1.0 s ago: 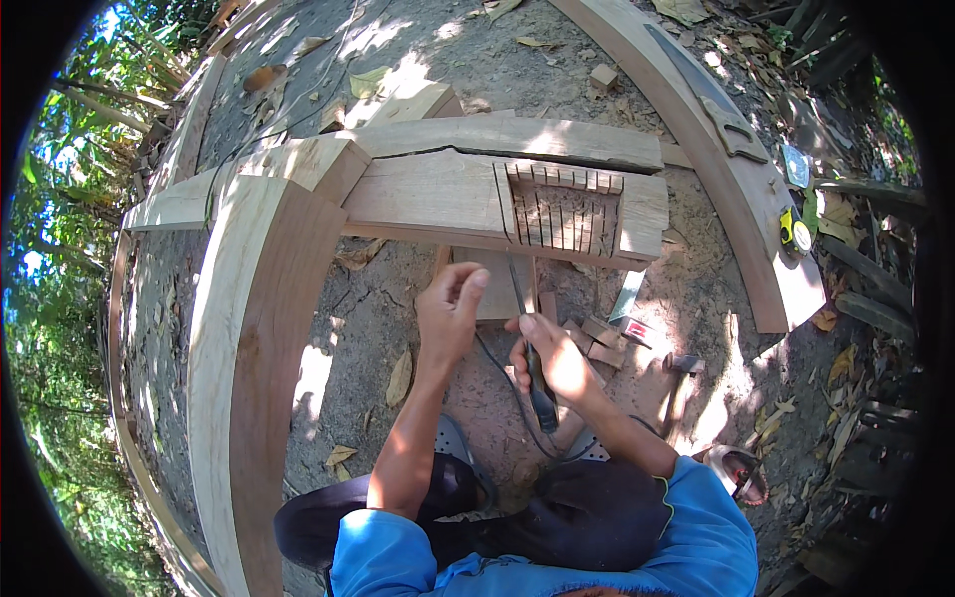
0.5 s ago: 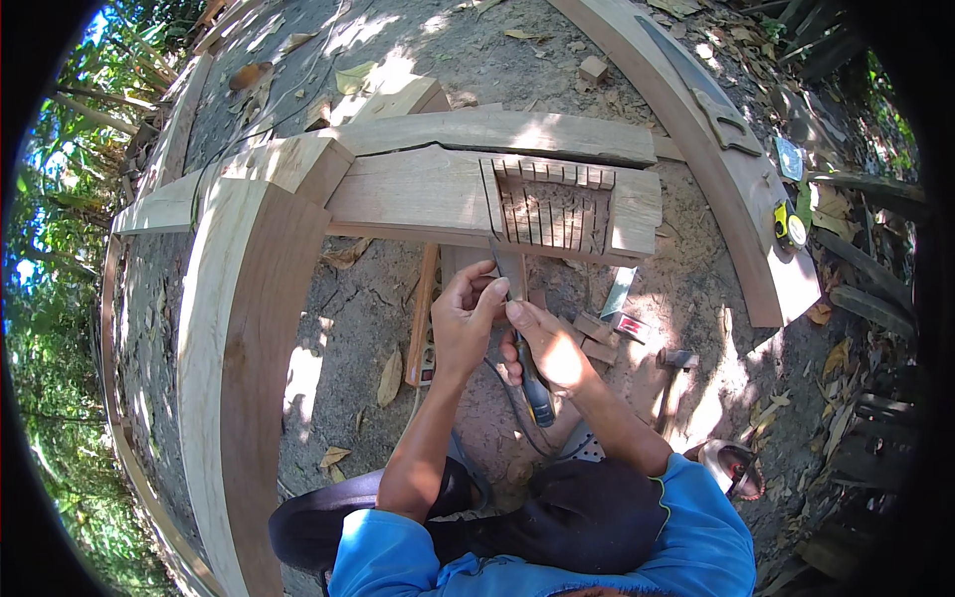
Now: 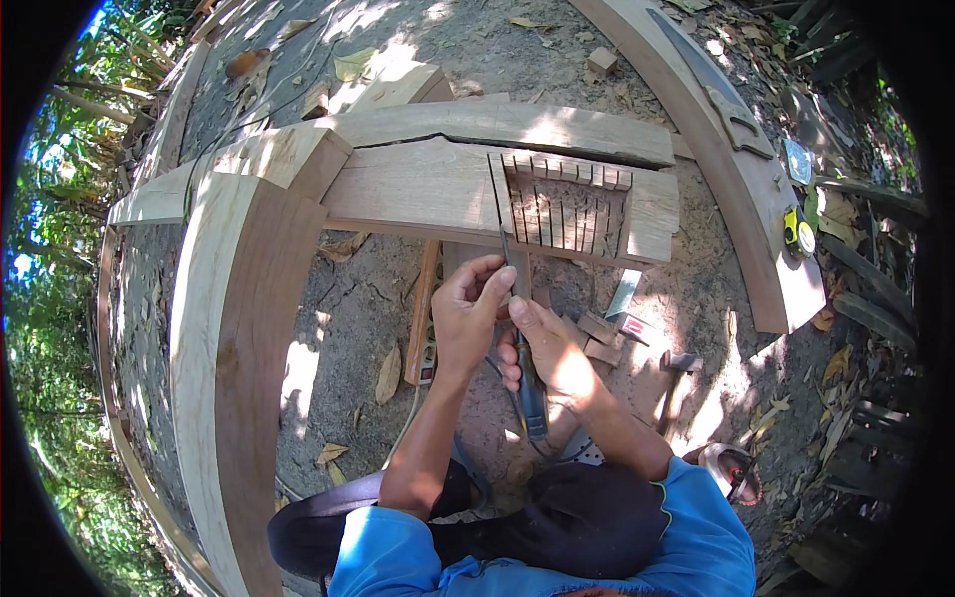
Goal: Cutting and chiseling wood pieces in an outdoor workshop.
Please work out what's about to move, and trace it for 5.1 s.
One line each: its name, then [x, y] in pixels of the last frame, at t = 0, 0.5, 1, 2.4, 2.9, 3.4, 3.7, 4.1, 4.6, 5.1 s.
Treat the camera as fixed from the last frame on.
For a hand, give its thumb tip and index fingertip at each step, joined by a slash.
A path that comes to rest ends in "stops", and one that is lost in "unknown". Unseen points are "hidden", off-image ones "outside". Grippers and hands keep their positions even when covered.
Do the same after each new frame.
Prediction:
wide chisel with black and yellow handle: [521, 346] [522, 327] [529, 324] [422, 254] [417, 277] [337, 143] [316, 171] [399, 112] [622, 402] [593, 428]
hammer with wooden handle: [676, 385] [676, 385] [676, 385] [673, 379] [674, 375] [667, 391] [664, 388] [656, 391] [660, 388] [680, 399]
narrow wood offcut: [500, 194] [500, 194] [540, 186] hidden hidden hidden hidden hidden hidden hidden
left hand: [511, 271]/[504, 261] [502, 264]/[497, 250] [465, 246]/[463, 234] [466, 253]/[429, 236] [442, 263]/[430, 256] [280, 139]/[355, 105] [267, 136]/[308, 109] [359, 17]/[397, 11] [637, 482]/[679, 456] [578, 447]/[607, 436]
right hand: [521, 298]/[500, 319] [515, 273]/[493, 305] [529, 290]/[513, 305] [664, 381]/[674, 381] [661, 388]/[673, 389] [659, 401]/[678, 401] [649, 398]/[666, 398] [642, 398]/[656, 399] [646, 407]/[662, 402] [643, 411]/[663, 392]

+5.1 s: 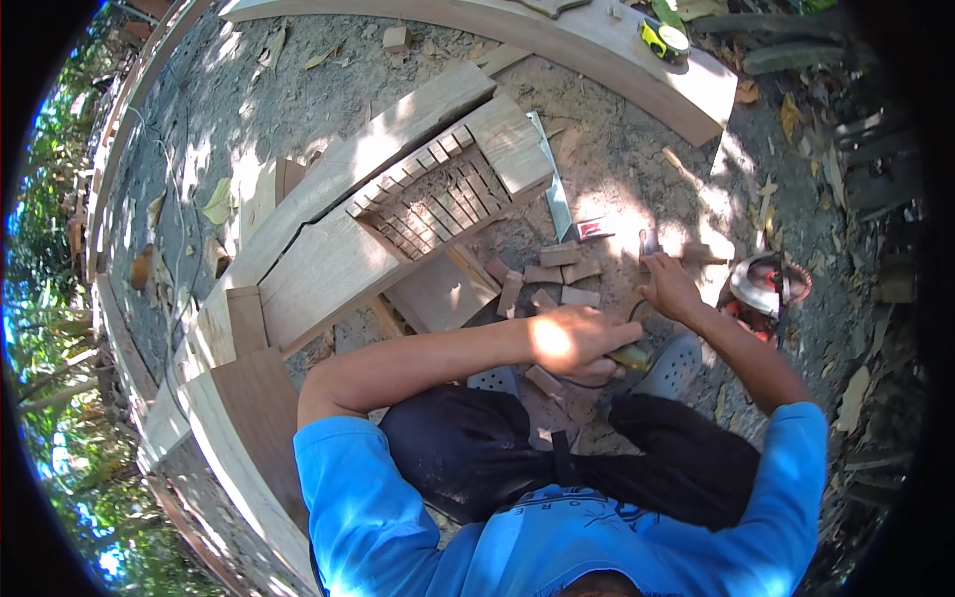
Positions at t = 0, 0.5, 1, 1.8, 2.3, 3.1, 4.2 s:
wide chisel with black and yellow handle: [609, 348] [566, 278] [614, 214] [622, 186] [619, 165] [639, 173] [639, 173]
hammer with wooden handle: [671, 257] [694, 256] [694, 256] [694, 256] [694, 256] [694, 256] hidden
left hand: [607, 374]/[625, 345] [550, 336]/[529, 317] [465, 316]/[437, 297] [348, 214]/[329, 224] [362, 286]/[329, 269] [368, 247]/[340, 214] [504, 418]/[482, 403]
right hand: [651, 289]/[654, 261] [579, 309]/[579, 309] [626, 248]/[623, 239] [636, 211]/[637, 202] [628, 193]/[634, 173] [630, 254]/[626, 247] [574, 230]/[566, 211]

